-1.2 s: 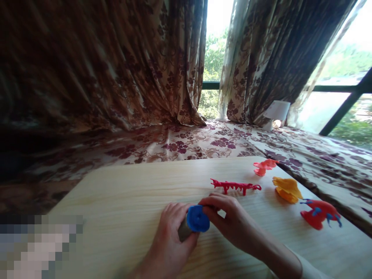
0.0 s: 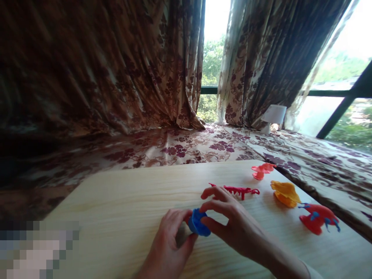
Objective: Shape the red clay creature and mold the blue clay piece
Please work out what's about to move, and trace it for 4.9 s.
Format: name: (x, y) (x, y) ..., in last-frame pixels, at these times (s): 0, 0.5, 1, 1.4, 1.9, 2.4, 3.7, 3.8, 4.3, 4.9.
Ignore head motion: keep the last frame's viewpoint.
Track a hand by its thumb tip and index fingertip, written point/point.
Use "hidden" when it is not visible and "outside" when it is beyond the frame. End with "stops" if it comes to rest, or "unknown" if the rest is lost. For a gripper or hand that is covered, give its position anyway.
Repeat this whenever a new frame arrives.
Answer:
blue cup-shaped clay piece: (199, 222) (196, 224) (197, 230) (176, 201) (185, 209) (180, 213) (196, 232) stops
left hand: (194, 231)/(196, 216) (191, 234)/(197, 214) (187, 238)/(199, 216) (181, 208)/(179, 206) (196, 221)/(196, 208) (179, 226)/(180, 214) (191, 241)/(190, 229) (191, 240)/(189, 230) (194, 241)/(195, 232) (195, 242)/(193, 235)
right hand: (202, 222)/(198, 218) (199, 227)/(196, 228) (199, 230)/(197, 234) (208, 206)/(199, 202) (195, 222)/(191, 209) (203, 222)/(192, 209) (202, 234)/(195, 231) (201, 235)/(195, 232) (199, 234)/(196, 238) (202, 232)/(197, 231)

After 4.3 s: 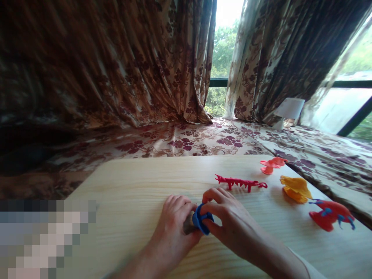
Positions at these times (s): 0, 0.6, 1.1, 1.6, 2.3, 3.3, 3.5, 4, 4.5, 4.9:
blue cup-shaped clay piece: (202, 219) (202, 219) (201, 220) (203, 219) (203, 223) (197, 201) (201, 202) (200, 207) stops
left hand: (199, 225)/(201, 216) (200, 226)/(198, 219) (199, 229)/(201, 216) (199, 228)/(200, 219) (202, 228)/(198, 222) (201, 215)/(205, 199) (201, 214)/(210, 203) (194, 215)/(202, 204) (202, 219)/(206, 200) (202, 217)/(202, 198)
right hand: (205, 219)/(201, 221) (207, 217)/(203, 216) (205, 219)/(203, 220) (206, 221)/(202, 220) (205, 223)/(200, 227) (216, 215)/(203, 201) (211, 210)/(204, 210) (206, 216)/(200, 219) (212, 216)/(202, 220) (208, 215)/(200, 216)

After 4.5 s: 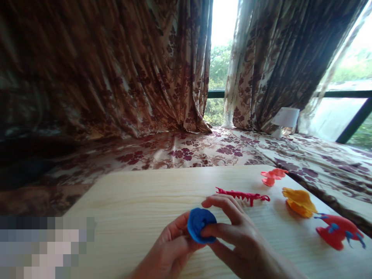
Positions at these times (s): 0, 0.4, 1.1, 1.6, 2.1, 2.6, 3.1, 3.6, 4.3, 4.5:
left hand: (203, 239)/(207, 218) (203, 237)/(203, 215) (203, 235)/(204, 210) (205, 236)/(199, 213) (203, 235)/(196, 215) (200, 230)/(198, 209) (203, 234)/(198, 212) (201, 234)/(197, 215) (200, 230)/(195, 214) (201, 230)/(195, 210)
right hand: (213, 235)/(203, 240) (209, 234)/(201, 235) (213, 231)/(203, 232) (211, 231)/(203, 237) (209, 232)/(201, 235) (215, 229)/(202, 230) (212, 229)/(201, 233) (211, 228)/(202, 235) (214, 227)/(203, 232) (214, 226)/(202, 227)

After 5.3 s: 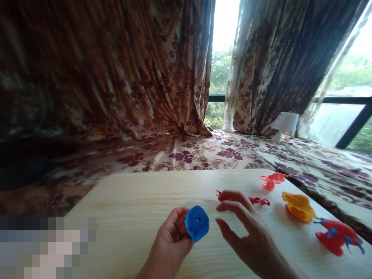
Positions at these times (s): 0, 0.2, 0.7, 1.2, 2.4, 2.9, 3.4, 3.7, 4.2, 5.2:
blue cup-shaped clay piece: (197, 223) (201, 227) (207, 238) (205, 229) (195, 237) (197, 239) (193, 240) (194, 243) (195, 242) (197, 232)
left hand: (202, 237)/(194, 215) (198, 240)/(194, 218) (200, 244)/(204, 224) (205, 238)/(206, 218) (182, 223)/(191, 229) (184, 224)/(191, 227) (187, 215)/(189, 240) (190, 214)/(196, 235) (188, 214)/(197, 244) (199, 238)/(199, 221)
right hand: (221, 218)/(216, 212) (220, 215)/(218, 204) (209, 226)/(209, 232) (216, 214)/(217, 232) (204, 237)/(201, 246) (203, 242)/(202, 248) (202, 247)/(199, 246) (202, 245)/(199, 249) (203, 253)/(196, 251) (209, 239)/(201, 245)

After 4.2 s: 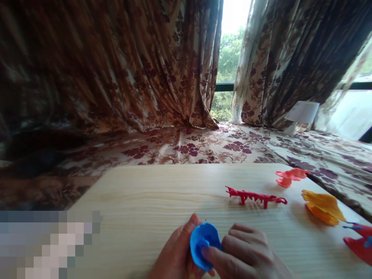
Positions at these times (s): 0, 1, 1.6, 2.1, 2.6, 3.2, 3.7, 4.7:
blue cup-shaped clay piece: (205, 246) (207, 233) (207, 232) (206, 237) stops
left hand: (196, 213)/(205, 246) (208, 240)/(208, 221) (212, 241)/(211, 216) (207, 248)/(209, 218) (205, 251)/(211, 219) (201, 257)/(208, 217) (205, 249)/(212, 221) (200, 257)/(215, 223)
right hand: (215, 261)/(206, 256) (220, 243)/(212, 249) (223, 240)/(213, 243) (223, 240)/(214, 244) (221, 245)/(214, 251) (221, 240)/(215, 246) (221, 240)/(213, 245) (220, 244)/(217, 253)

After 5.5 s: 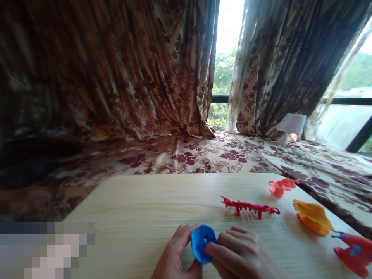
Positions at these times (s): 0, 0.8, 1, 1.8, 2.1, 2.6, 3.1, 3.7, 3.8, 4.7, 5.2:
blue cup-shaped clay piece: (203, 243) (206, 241) (207, 240) (209, 258) (211, 259) (214, 257) (216, 249) (213, 252) (212, 250) (210, 252) (214, 255)
left hand: (193, 261)/(206, 227) (198, 254)/(204, 226) (196, 253)/(204, 227) (198, 259)/(204, 243) (201, 266)/(209, 243) (201, 268)/(213, 240) (214, 255)/(220, 239) (204, 244)/(215, 243) (198, 236)/(212, 255) (198, 262)/(210, 239) (208, 265)/(220, 246)
right hand: (214, 248)/(211, 255) (217, 245)/(212, 254) (218, 244)/(214, 255) (216, 247)/(209, 241) (212, 246)/(210, 249) (214, 244)/(217, 249) (223, 230)/(219, 233) (218, 242)/(221, 252) (220, 240)/(219, 244) (214, 242)/(211, 242) (213, 244)/(215, 248)

